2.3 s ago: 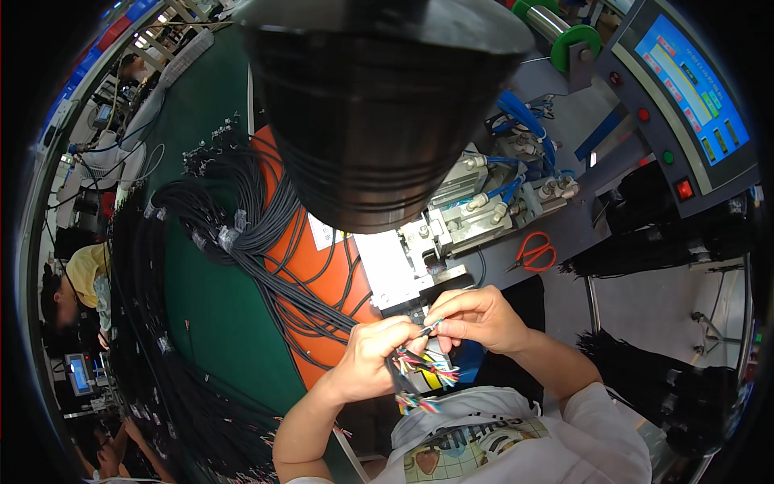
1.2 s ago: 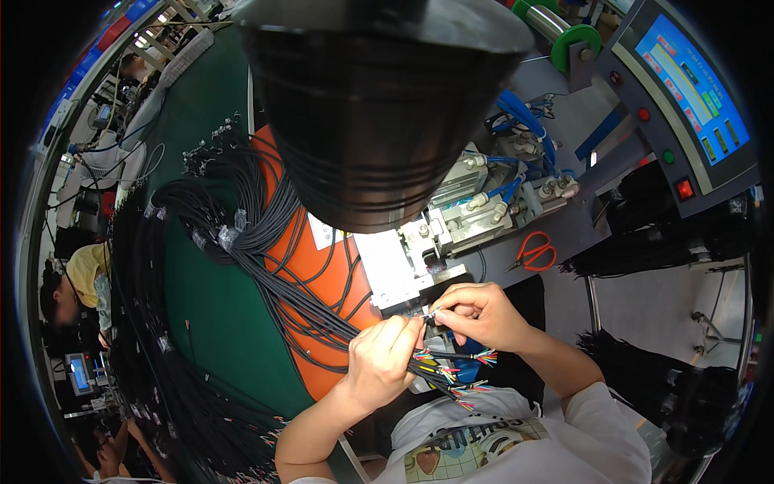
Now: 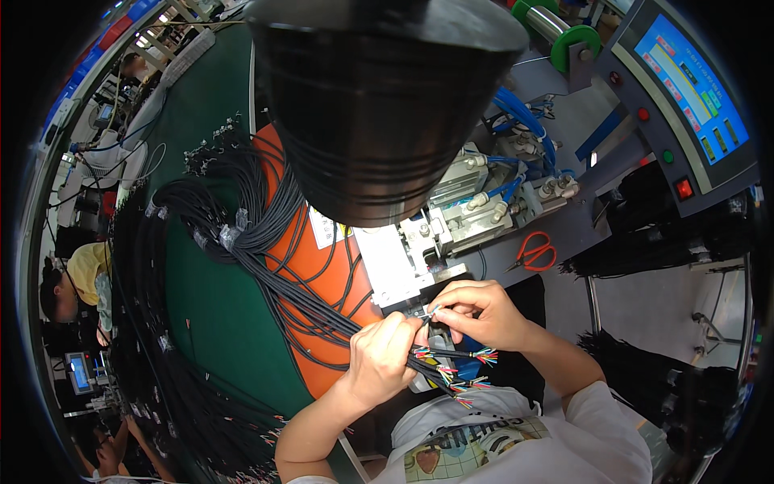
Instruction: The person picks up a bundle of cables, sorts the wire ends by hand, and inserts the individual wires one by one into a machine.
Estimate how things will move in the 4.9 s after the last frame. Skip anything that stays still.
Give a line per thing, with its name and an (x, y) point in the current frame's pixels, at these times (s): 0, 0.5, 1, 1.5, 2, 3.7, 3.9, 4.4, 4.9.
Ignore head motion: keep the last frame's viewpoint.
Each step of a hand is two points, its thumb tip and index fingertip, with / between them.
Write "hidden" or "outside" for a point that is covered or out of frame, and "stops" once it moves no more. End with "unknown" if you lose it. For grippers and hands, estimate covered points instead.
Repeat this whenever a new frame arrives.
left hand: (421, 339)/(420, 327) (422, 340)/(421, 329) (409, 352)/(418, 310) (417, 343)/(426, 310) (417, 343)/(427, 309) (417, 359)/(418, 338) (421, 353)/(425, 330) (424, 354)/(425, 332) (427, 350)/(422, 339)
right hand: (439, 317)/(432, 313) (441, 322)/(437, 321) (439, 314)/(443, 309) (440, 315)/(441, 307) (439, 305)/(441, 300) (446, 331)/(436, 323) (449, 320)/(436, 315) (433, 334)/(427, 318) (443, 329)/(426, 322)

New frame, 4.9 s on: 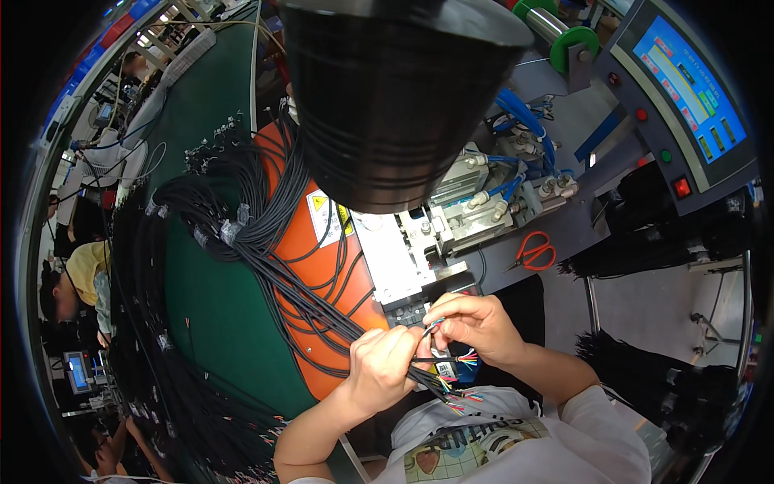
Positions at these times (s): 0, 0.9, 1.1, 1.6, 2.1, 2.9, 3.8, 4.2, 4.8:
left hand: (427, 348)/(422, 337) (428, 344)/(411, 343) (428, 348)/(409, 348) (419, 352)/(416, 346) (416, 351)/(431, 313) (410, 343)/(419, 311) (405, 337)/(406, 329) (401, 343)/(413, 323) (421, 336)/(418, 332)
right hand: (443, 327)/(426, 320) (436, 323)/(425, 319) (439, 326)/(427, 324) (438, 329)/(435, 317) (439, 311)/(441, 306) (438, 308)/(439, 302) (418, 323)/(410, 312) (424, 319)/(419, 319) (433, 332)/(425, 309)

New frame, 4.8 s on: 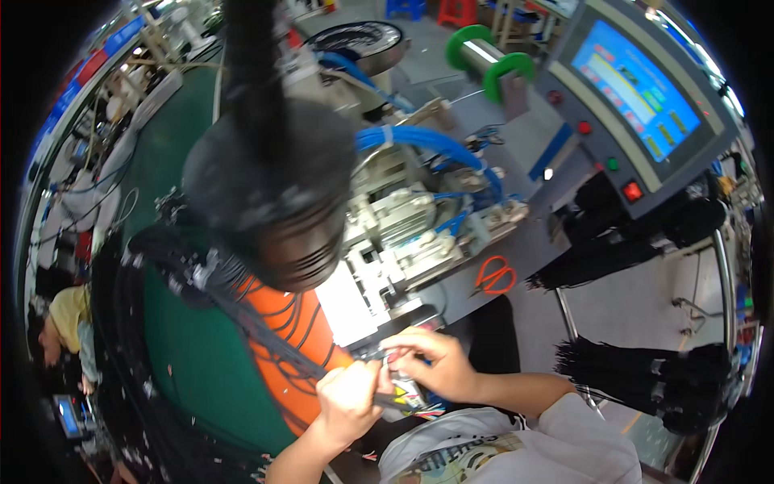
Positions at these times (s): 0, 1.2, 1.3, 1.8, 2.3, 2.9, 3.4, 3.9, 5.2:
bundle of black cables with colored wire ends: (278, 346) (281, 353) (281, 353) (282, 351) (281, 348) (265, 360) (275, 361) (281, 356) (281, 358)
left hand: (385, 373)/(381, 370) (377, 381)/(377, 351) (377, 383)/(378, 351) (375, 383)/(379, 347) (380, 380)/(386, 346) (342, 375)/(341, 361) (370, 392)/(364, 379) (374, 382)/(375, 370) (382, 374)/(378, 375)
right hand: (394, 368)/(384, 347) (399, 350)/(404, 346) (398, 351)/(403, 345) (397, 349)/(400, 342) (399, 343)/(397, 337) (407, 350)/(401, 338) (394, 379)/(378, 367) (391, 374)/(375, 363) (398, 357)/(392, 350)

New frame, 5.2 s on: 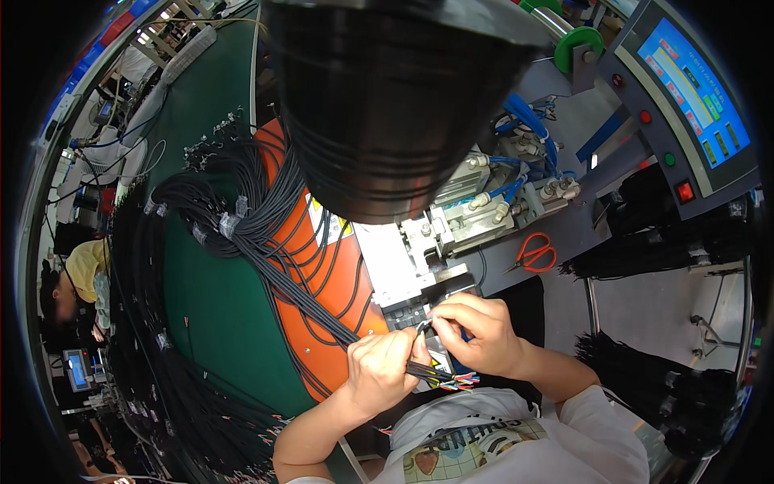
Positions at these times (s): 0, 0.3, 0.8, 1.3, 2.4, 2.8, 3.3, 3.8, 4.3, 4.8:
left hand: (419, 339)/(416, 340) (410, 348)/(424, 313) (414, 348)/(429, 311) (411, 349)/(428, 310) (418, 346)/(426, 311) (401, 343)/(415, 317) (400, 355)/(393, 337) (421, 334)/(422, 321) (424, 353)/(432, 324) (419, 346)/(425, 321)
right hand: (439, 323)/(435, 315) (441, 317)/(448, 316) (439, 314)/(442, 307) (437, 314)/(440, 310) (443, 307)/(442, 300) (440, 301)/(440, 306) (441, 343)/(424, 323) (440, 325)/(436, 311) (439, 329)/(439, 323) (448, 317)/(439, 315)

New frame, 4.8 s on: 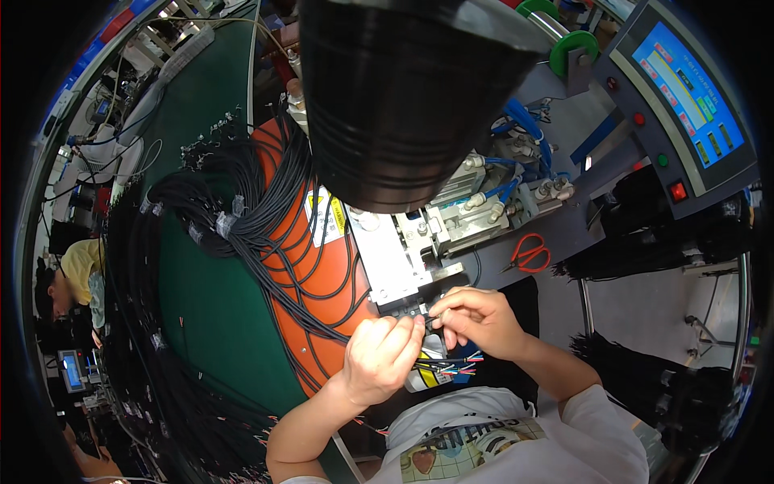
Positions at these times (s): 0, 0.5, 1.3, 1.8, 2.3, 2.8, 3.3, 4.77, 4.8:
left hand: (414, 346)/(420, 321) (418, 338)/(414, 336) (419, 356)/(423, 351) (417, 356)/(414, 351) (400, 353)/(413, 312) (407, 350)/(423, 312) (410, 345)/(421, 309) (406, 353)/(404, 338) (404, 352)/(401, 336)
right hand: (444, 316)/(434, 315) (425, 348)/(423, 313) (444, 332)/(425, 330) (435, 338)/(431, 334) (434, 311)/(438, 307) (434, 313)/(438, 308) (435, 310)/(434, 301) (435, 349)/(422, 331) (436, 347)/(422, 327)

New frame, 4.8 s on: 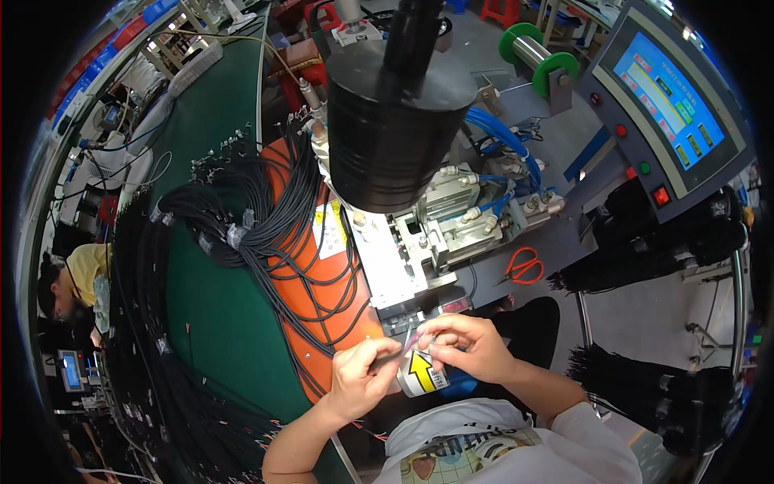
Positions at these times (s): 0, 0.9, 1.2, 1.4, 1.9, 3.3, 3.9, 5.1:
left hand: (403, 357)/(400, 342) (412, 341)/(414, 327) (410, 351)/(419, 326) (417, 348)/(416, 337) (418, 345)/(412, 342) (406, 352)/(415, 316) (410, 353)/(421, 317) (371, 354)/(388, 329)
right hand: (433, 352)/(420, 333) (435, 324)/(423, 318) (432, 321)/(424, 317) (432, 332)/(424, 323) (432, 336)/(418, 322) (431, 320)/(435, 316) (433, 318)/(430, 310) (434, 313)/(436, 307)

